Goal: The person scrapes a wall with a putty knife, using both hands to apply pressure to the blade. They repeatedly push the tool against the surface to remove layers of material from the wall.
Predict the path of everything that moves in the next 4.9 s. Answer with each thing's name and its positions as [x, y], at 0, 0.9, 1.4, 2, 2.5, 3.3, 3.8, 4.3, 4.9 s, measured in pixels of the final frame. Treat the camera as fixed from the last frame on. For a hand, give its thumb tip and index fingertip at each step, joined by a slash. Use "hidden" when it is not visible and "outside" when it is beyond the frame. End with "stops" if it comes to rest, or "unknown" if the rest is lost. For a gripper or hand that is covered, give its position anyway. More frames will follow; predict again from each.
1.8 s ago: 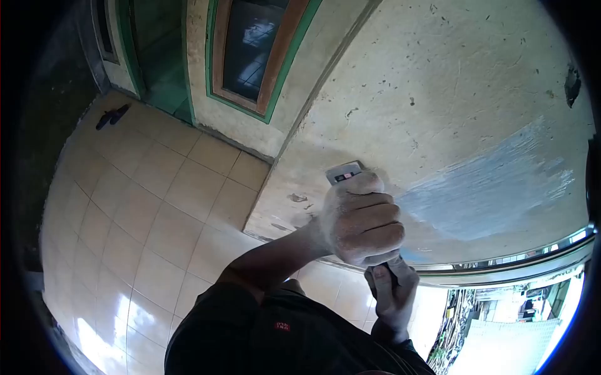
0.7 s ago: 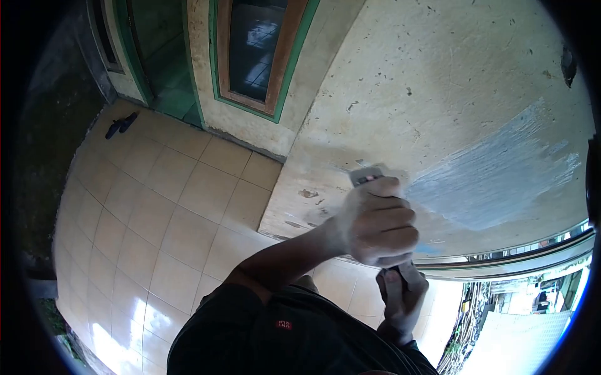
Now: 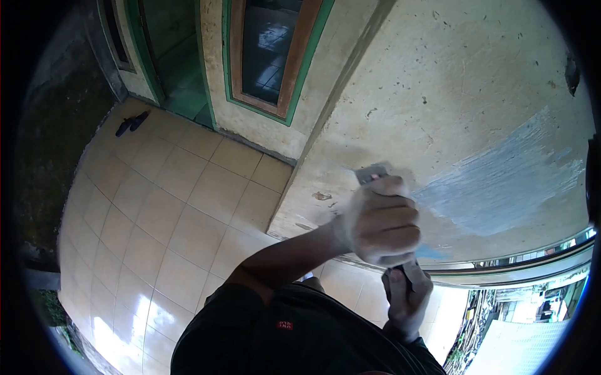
putty knife with black and orange handle: [387, 223] [387, 227] [365, 245] [349, 294] [315, 289] [370, 232] [367, 227] [363, 228] [358, 231]
left hand: [408, 248]/[397, 238] [409, 241]/[402, 241] [384, 231]/[379, 241] [322, 309]/[317, 302] [292, 320]/[292, 313] [343, 266]/[341, 263] [337, 260]/[338, 261] [335, 251]/[342, 258] [334, 259]/[324, 254]
right hand: [398, 266]/[388, 257] [391, 272]/[397, 244] [363, 279]/[376, 246] [344, 312]/[332, 301] [314, 310]/[303, 292] [383, 224]/[379, 219] [331, 241]/[361, 230] [342, 225]/[353, 222] [341, 236]/[361, 239]

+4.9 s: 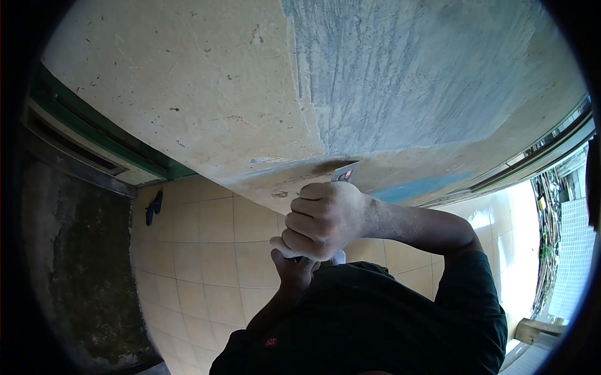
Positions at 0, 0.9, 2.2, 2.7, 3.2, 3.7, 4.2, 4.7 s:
putty knife with black and orange handle: [321, 212] [322, 239] [315, 232] [326, 208] [330, 209] [333, 215] [335, 208] [338, 207]
left hand: [321, 247]/[315, 244] [316, 263]/[301, 243] [298, 264]/[312, 258] [304, 241]/[329, 245] [311, 242]/[331, 248] [310, 243]/[338, 242] [316, 236]/[326, 247] [320, 245]/[337, 244]
right hand: [283, 234]/[307, 227] [346, 228]/[335, 216] [351, 181]/[350, 174] [288, 239]/[315, 224] [293, 227]/[314, 228] [346, 198]/[325, 183] [341, 185]/[336, 181] [332, 189]/[330, 185]

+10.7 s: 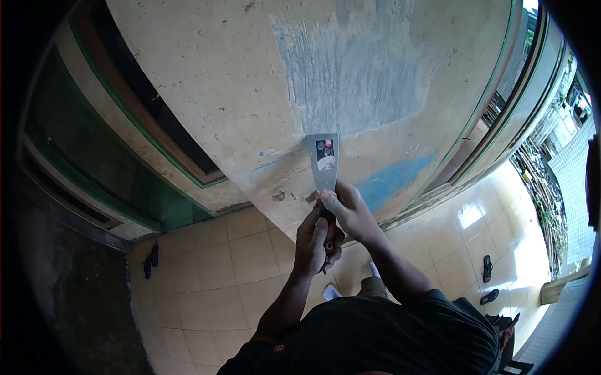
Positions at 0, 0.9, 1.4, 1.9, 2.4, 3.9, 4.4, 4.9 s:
putty knife with black and orange handle: [326, 193] [358, 217] [323, 187] [328, 186] [327, 191] [327, 187] [327, 183] [329, 171]
left hand: [321, 214]/[336, 211] [342, 240]/[336, 226] [364, 193]/[368, 179] [357, 193]/[353, 181] [353, 202]/[360, 191] [356, 198]/[355, 189] [355, 191]/[353, 184] [360, 187]/[356, 176]
right hand: [322, 192]/[317, 187] [372, 243]/[368, 212] [335, 223]/[322, 215] [339, 211]/[327, 213] [337, 219]/[327, 222] [337, 214]/[328, 216] [337, 210]/[326, 211] [339, 204]/[328, 205]

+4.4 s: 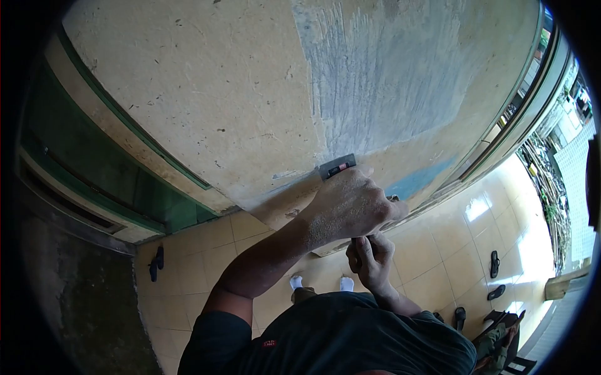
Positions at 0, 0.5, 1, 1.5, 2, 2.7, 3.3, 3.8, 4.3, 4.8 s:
putty knife with black and orange handle: [351, 203] [354, 192] [350, 197] [351, 199] [353, 195] [352, 195] [354, 194] [358, 183] [353, 195] [355, 182]
left hand: [382, 212]/[382, 206] [389, 210]/[386, 199] [382, 213]/[382, 204] [387, 209]/[386, 206] [389, 203]/[386, 202] [388, 198]/[383, 197] [390, 197]/[385, 196] [393, 189]/[389, 187] [391, 197]/[388, 198] [393, 188]/[386, 188]
right hand: [363, 234]/[349, 234] [366, 230]/[353, 229] [361, 235]/[349, 236] [365, 238]/[352, 237] [367, 233]/[353, 232] [364, 235]/[352, 232] [367, 235]/[353, 232] [367, 222]/[353, 216] [368, 237]/[353, 230] [368, 225]/[352, 213]

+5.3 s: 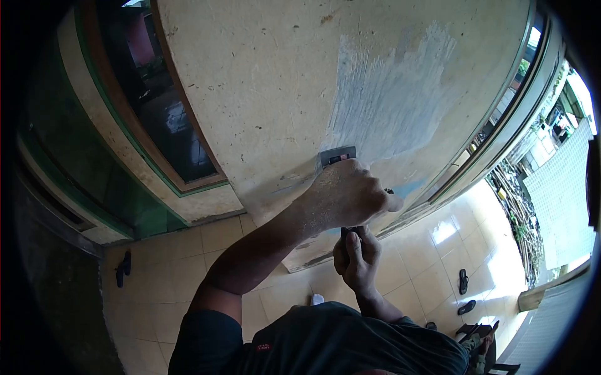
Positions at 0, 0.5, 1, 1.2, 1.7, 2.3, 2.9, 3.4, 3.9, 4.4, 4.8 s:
putty knife with black and orange handle: [345, 194] [353, 181] [349, 185] [353, 185] [349, 181] [339, 202] [364, 156] [386, 152] [363, 283] [329, 269] [285, 273]
left hand: [377, 198]/[375, 195] [388, 187]/[381, 188] [381, 193]/[374, 193] [382, 191]/[378, 192] [378, 186]/[378, 185] [375, 200]/[368, 198] [405, 162]/[400, 161] [435, 151]/[428, 146] [343, 261]/[344, 258] [324, 295]/[324, 277] [290, 301]/[290, 295]
right hand: [354, 232]/[342, 220] [361, 216]/[348, 212] [357, 219]/[344, 212] [359, 222]/[348, 207] [355, 215]/[343, 202] [346, 227]/[339, 209] [370, 194]/[362, 172] [397, 193]/[392, 159] [354, 294]/[355, 299] [331, 283]/[315, 279] [296, 290]/[300, 268]

